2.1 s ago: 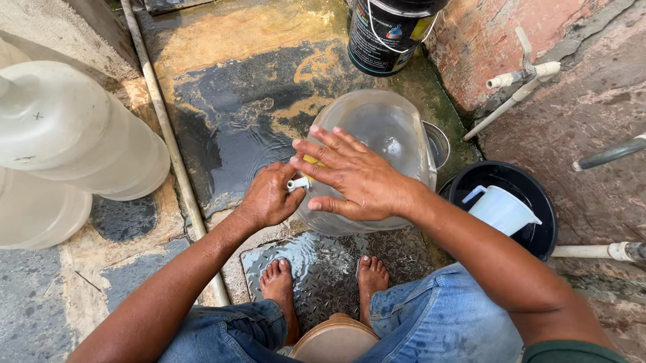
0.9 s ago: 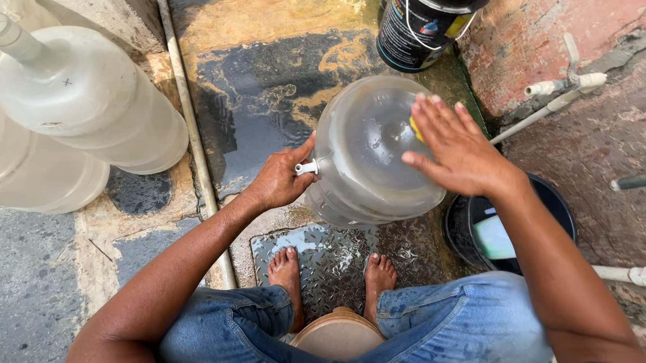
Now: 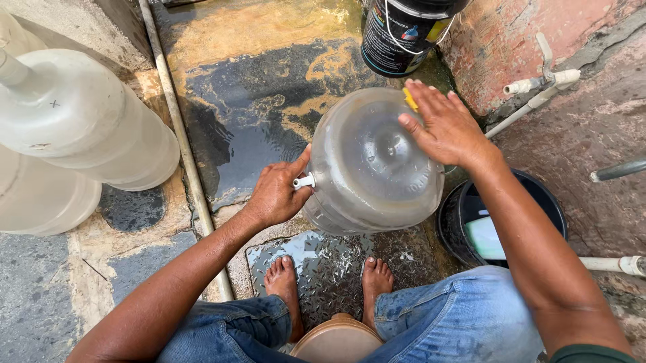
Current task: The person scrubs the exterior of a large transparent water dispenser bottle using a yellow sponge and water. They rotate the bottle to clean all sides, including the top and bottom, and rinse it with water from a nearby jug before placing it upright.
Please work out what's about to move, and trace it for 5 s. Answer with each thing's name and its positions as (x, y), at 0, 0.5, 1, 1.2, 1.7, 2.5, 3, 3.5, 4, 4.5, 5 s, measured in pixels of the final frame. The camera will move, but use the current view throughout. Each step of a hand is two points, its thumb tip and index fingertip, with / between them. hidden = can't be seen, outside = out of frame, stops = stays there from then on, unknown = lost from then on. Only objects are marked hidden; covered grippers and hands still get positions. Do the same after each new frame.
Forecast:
transparent water dispenser bottle with tap: (373, 161) (371, 157) (360, 154) (365, 161) (375, 172) (374, 172) (354, 159) (355, 156) (366, 179) (379, 183) (385, 186)
yellow sponge: (411, 99) (406, 94) (399, 130) (390, 141) (337, 174) (364, 143) (420, 155) (413, 160) (423, 137) (416, 96) (395, 110)
left hand: (310, 190)/(310, 145) (307, 186)/(303, 143) (299, 183)/(299, 140) (303, 185)/(304, 143) (307, 190)/(313, 149) (311, 191)/(315, 149) (287, 181)/(296, 139) (314, 152)/(290, 103) (328, 171)/(311, 124) (343, 178)/(318, 129) (346, 173)/(327, 125)
right hand: (388, 130)/(394, 87) (388, 123)/(394, 81) (404, 147)/(390, 128) (391, 155)/(387, 146) (349, 181)/(344, 175) (372, 137)/(375, 131) (419, 142)/(419, 135) (420, 164)/(412, 148) (420, 121)/(418, 119) (382, 151)/(393, 105) (381, 146)/(387, 100)

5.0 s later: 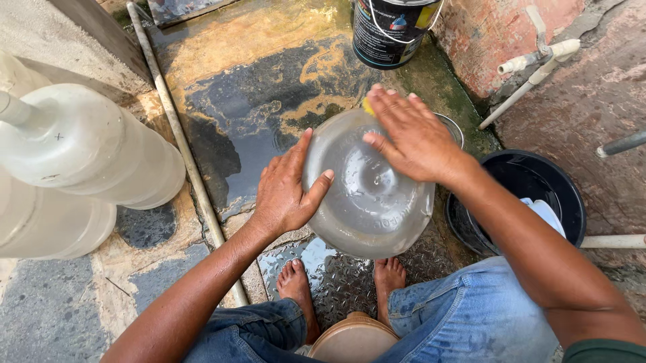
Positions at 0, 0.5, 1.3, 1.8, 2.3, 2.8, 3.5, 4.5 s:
transparent water dispenser bottle with tap: (368, 183) (333, 153) (342, 149) (346, 157) (352, 161) (358, 165) (354, 170) (358, 192)
yellow sponge: (368, 105) (373, 139) (337, 158) (348, 141) (329, 122) (374, 111) (389, 113) (363, 124)
left hand: (327, 174)/(303, 129) (294, 162)/(279, 118) (332, 217)/(320, 161) (334, 223)/(325, 170) (335, 227)/(332, 178) (344, 234)/(343, 185) (352, 237)/(346, 182) (340, 263)/(356, 212)
right hand: (357, 143)/(360, 96) (374, 188)/(364, 157) (352, 228)/(338, 171) (359, 148)/(349, 133) (343, 129)/(332, 120) (384, 117)/(374, 111) (404, 117)/(396, 108) (372, 119)/(356, 117)

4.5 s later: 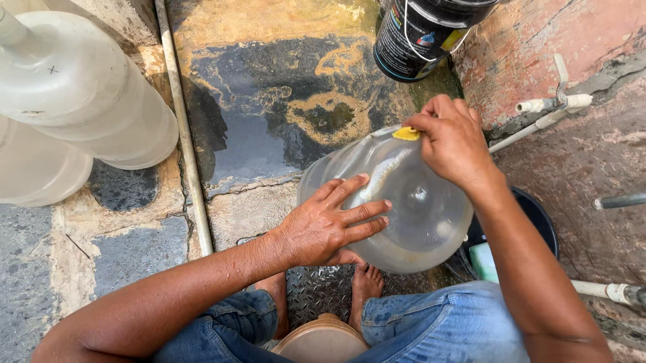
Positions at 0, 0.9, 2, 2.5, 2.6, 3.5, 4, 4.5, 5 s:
transparent water dispenser bottle with tap: (389, 200) (377, 203) (383, 205) (382, 194) (381, 194) (378, 164) (372, 161) (361, 155) (369, 158)
yellow sponge: (407, 133) (372, 137) (377, 139) (389, 116) (391, 117) (340, 158) (413, 98) (395, 118) (401, 119)
left hand: (353, 267)/(383, 219) (354, 272)/(386, 225) (359, 271)/(392, 223) (360, 262)/(385, 212) (360, 263)/(383, 211) (350, 240)/(362, 187) (338, 234)/(349, 182) (456, 324)/(447, 284) (462, 303)/(458, 259)
right hand: (418, 131)/(401, 124) (375, 140)/(369, 128) (385, 141)/(374, 130) (397, 112)/(384, 108) (400, 115)/(385, 108) (367, 184)/(360, 142) (386, 158)/(398, 109) (386, 156)/(396, 114) (394, 156)/(403, 113)

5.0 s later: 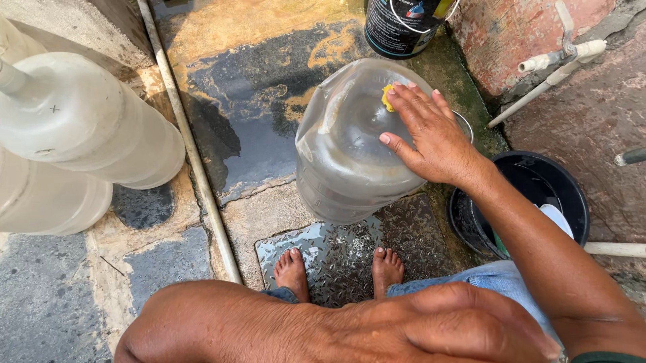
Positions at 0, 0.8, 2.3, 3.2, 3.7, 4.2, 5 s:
transparent water dispenser bottle with tap: (361, 141) (362, 159) (353, 141) (343, 141) (339, 132) (345, 137) (345, 136)
yellow sponge: (389, 97) (330, 126) (348, 131) (384, 164) (415, 112) (376, 148) (367, 177)
left hand: (464, 276)/(459, 232) (353, 185)/(317, 106) (349, 182)/(319, 119) (331, 173)/(306, 113) (324, 161)/(299, 106) (334, 158)/(309, 102) (330, 162)/(307, 107)
right hand: (386, 136)/(391, 91) (341, 163)/(339, 113) (371, 146)/(355, 133) (398, 161)/(386, 152) (416, 126)/(408, 109) (388, 149)/(381, 137) (384, 172)/(375, 158)

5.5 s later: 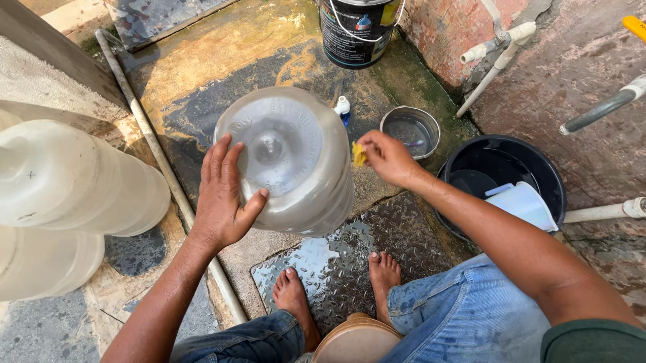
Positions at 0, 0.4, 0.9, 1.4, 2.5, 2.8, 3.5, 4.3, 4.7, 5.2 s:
transparent water dispenser bottle with tap: (285, 161) (290, 165) (287, 166) (286, 174) (221, 216) (228, 223) (299, 186) (269, 190) (275, 187) (264, 184)
yellow sponge: (359, 153) (356, 122) (354, 125) (332, 150) hidden hidden (444, 142) (391, 138) (270, 201) (279, 158)
pale blue plastic jug: (522, 207) (522, 207) (522, 207) (522, 207) (491, 211) (496, 210) (417, 165) (446, 190) stops
left hand: (265, 193)/(241, 145) (259, 197)/(242, 146) (241, 195)/(229, 146) (235, 195)/(229, 148) (222, 173)/(202, 169) (233, 214)/(213, 206) (275, 177)/(260, 181) (236, 185)/(235, 172) (243, 186)/(235, 182) (241, 199)/(234, 193)
right hand: (366, 148)/(363, 145) (357, 129)/(347, 114) (352, 125)/(342, 123) (341, 152)/(333, 141) (513, 184)/(513, 202) (486, 191)/(500, 186) (436, 153)/(428, 132) (385, 137)/(387, 132) (271, 208)/(270, 188) (278, 165)/(276, 153)

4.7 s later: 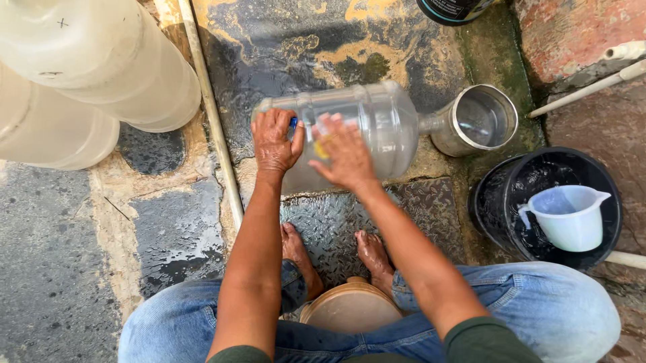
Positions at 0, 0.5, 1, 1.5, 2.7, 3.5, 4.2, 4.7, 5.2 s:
transparent water dispenser bottle with tap: (338, 136) (327, 129) (341, 145) (336, 152) (347, 168) (364, 180) (355, 178) (360, 182) (358, 182)
yellow sponge: (321, 147) (346, 100) (363, 114) (311, 140) (356, 139) (350, 143) (383, 144) (330, 126) (360, 135)
pale blue plastic jug: (567, 217) (567, 217) (567, 217) (567, 217) (567, 217) (567, 217) (530, 162) (531, 170) (466, 177)
left hand: (301, 124)/(295, 117) (296, 139)/(291, 130) (316, 166)/(309, 161) (274, 144)/(253, 134) (281, 175)/(257, 170) (341, 149)/(340, 140) (402, 161)/(372, 137) (342, 133)/(321, 119) (370, 145)/(348, 127)
right hand: (320, 156)/(323, 132) (343, 110)/(343, 94) (350, 116)/(358, 97) (320, 144)/(321, 120) (350, 147)/(362, 123) (573, 167)/(622, 160) (559, 162)/(560, 137) (533, 162)/(554, 142) (465, 169)/(477, 168)

